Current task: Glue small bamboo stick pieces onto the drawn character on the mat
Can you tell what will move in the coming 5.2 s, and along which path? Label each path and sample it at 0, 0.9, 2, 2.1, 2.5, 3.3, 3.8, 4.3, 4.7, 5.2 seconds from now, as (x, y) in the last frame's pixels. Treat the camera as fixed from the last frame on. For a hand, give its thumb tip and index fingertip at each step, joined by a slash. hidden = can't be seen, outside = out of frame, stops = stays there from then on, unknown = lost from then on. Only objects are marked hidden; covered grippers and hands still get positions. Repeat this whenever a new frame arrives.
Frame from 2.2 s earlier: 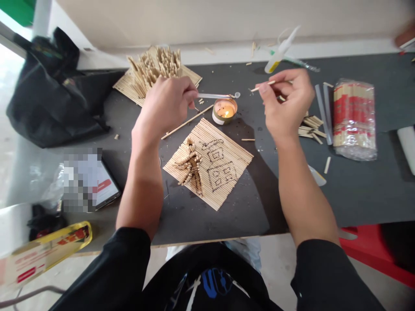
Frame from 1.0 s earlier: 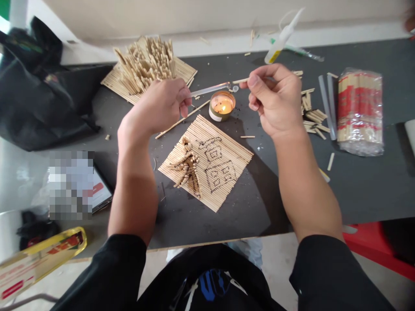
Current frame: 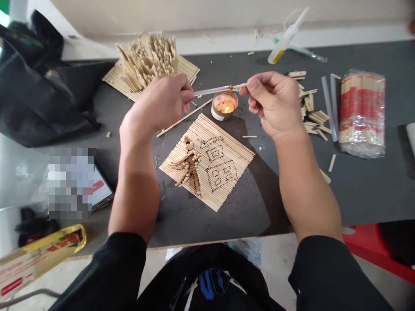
translucent hot glue stick: (210, 91) (208, 97) (207, 97) (206, 97) (207, 98) (207, 95) (204, 100) (202, 99) (202, 99) (205, 93)
short bamboo stick piece: (241, 86) (240, 91) (238, 93) (238, 94) (237, 93) (237, 100) (234, 104) (232, 105) (232, 104) (241, 94)
left hand: (189, 95)/(192, 108) (188, 102)/(196, 102) (186, 102)/(191, 103) (185, 103)/(190, 104) (186, 102)/(189, 104) (191, 95)/(196, 95) (193, 100)/(197, 98) (190, 99)/(195, 98) (189, 99)/(195, 99) (185, 94)/(191, 99)
right hand: (249, 77)/(249, 84) (246, 79)/(248, 93) (241, 86)/(245, 99) (242, 85)/(246, 100) (242, 84)/(246, 101) (239, 98)/(241, 100) (240, 101)/(239, 101) (238, 102)/(238, 103) (239, 102)/(239, 102) (245, 88)/(247, 93)

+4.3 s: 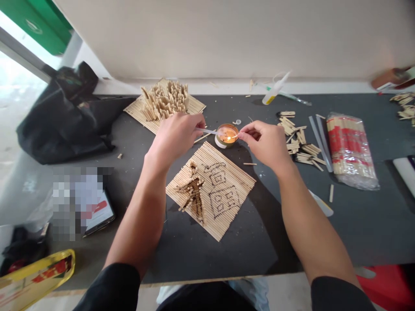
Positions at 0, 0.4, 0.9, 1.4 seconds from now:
translucent hot glue stick: (209, 131) (209, 131) (212, 127) (221, 127)
short bamboo stick piece: (235, 136) (235, 135) (243, 129) (235, 153)
right hand: (240, 135)/(240, 135) (240, 134)/(241, 135) (246, 125)/(248, 128) (239, 147)/(239, 145)

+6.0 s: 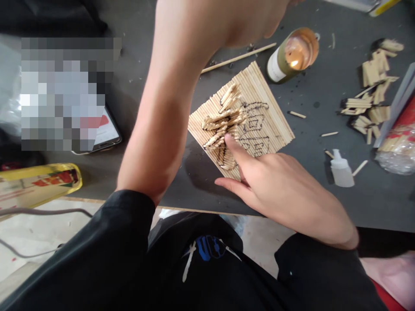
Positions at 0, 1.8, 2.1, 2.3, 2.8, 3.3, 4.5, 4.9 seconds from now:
right hand: (226, 178)/(226, 136) (244, 160)/(238, 128) (236, 164)/(233, 137) (235, 160)/(232, 138) (232, 158)/(226, 137) (239, 150)/(225, 141) (240, 143)/(223, 139) (240, 142)/(222, 138)

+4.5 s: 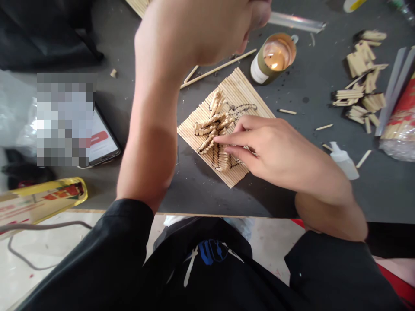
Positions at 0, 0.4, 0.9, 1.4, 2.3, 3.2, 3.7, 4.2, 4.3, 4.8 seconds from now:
translucent hot glue stick: (292, 21) (292, 23) (292, 22) (292, 21) outside outside (258, 15) (256, 33) (258, 31) (256, 38)
short bamboo piece with dark tip: (287, 111) (287, 111) (287, 111) (287, 111) (287, 111) (287, 111) (287, 111) (301, 97) (305, 95) (284, 108)
right hand: (230, 145)/(214, 142) (229, 144)/(213, 142) (228, 136)/(220, 139) (228, 137)/(216, 141) (289, 115)/(291, 110) (308, 99)/(297, 88) (316, 109)/(315, 100) (303, 104)/(301, 102) (308, 101)/(304, 99) (286, 113)/(289, 107)

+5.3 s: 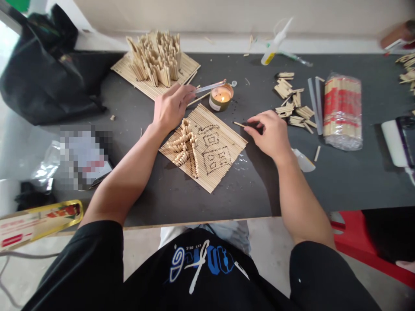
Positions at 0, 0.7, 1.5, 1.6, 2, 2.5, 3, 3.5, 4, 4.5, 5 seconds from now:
translucent hot glue stick: (207, 88) (205, 82) (206, 92) (205, 90) (205, 91) (197, 75) (197, 85) (198, 88) stops
short bamboo stick piece: (317, 154) (317, 154) (250, 89) (250, 87) (248, 87) (246, 87) (246, 87) (245, 88) (245, 88) (243, 88) (241, 89)
left hand: (192, 92)/(194, 89) (192, 89)/(193, 87) (191, 96)/(197, 94) (190, 94)/(195, 93) (193, 95)/(197, 91) (184, 73)/(177, 81) (189, 79)/(189, 82) (197, 84)/(196, 86) (196, 80)/(195, 86) stops
right hand: (248, 128)/(248, 123) (309, 132)/(313, 133) (268, 79)/(256, 83) (272, 81)/(256, 85) (263, 78)/(251, 83) (259, 78)/(257, 84) (261, 77)/(256, 86) (260, 78)/(255, 84) (259, 77)/(255, 85) (256, 78)/(253, 85) (256, 79)/(254, 84)

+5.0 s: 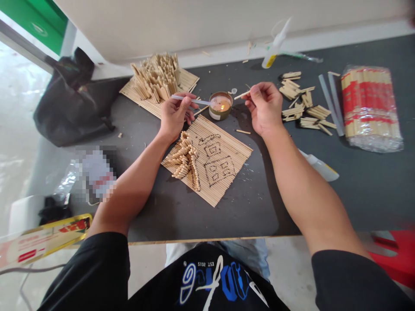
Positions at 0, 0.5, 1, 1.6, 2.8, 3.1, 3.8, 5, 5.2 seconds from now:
short bamboo stick piece: (242, 95) (242, 95) (241, 95) (241, 95) (239, 94) (244, 87) (253, 83) (241, 90) (237, 94)
left hand: (190, 93)/(194, 98) (190, 93)/(194, 99) (190, 93)/(193, 99) (189, 95)/(192, 98) (195, 101)/(189, 100) stops
right hand: (255, 85)/(255, 89) (254, 87)/(255, 89) (254, 89)/(255, 89) (251, 87)/(255, 90) (245, 94)/(252, 89) (251, 89)/(255, 87) (254, 87)/(254, 92) (252, 88)/(248, 87) (247, 89)/(245, 91)

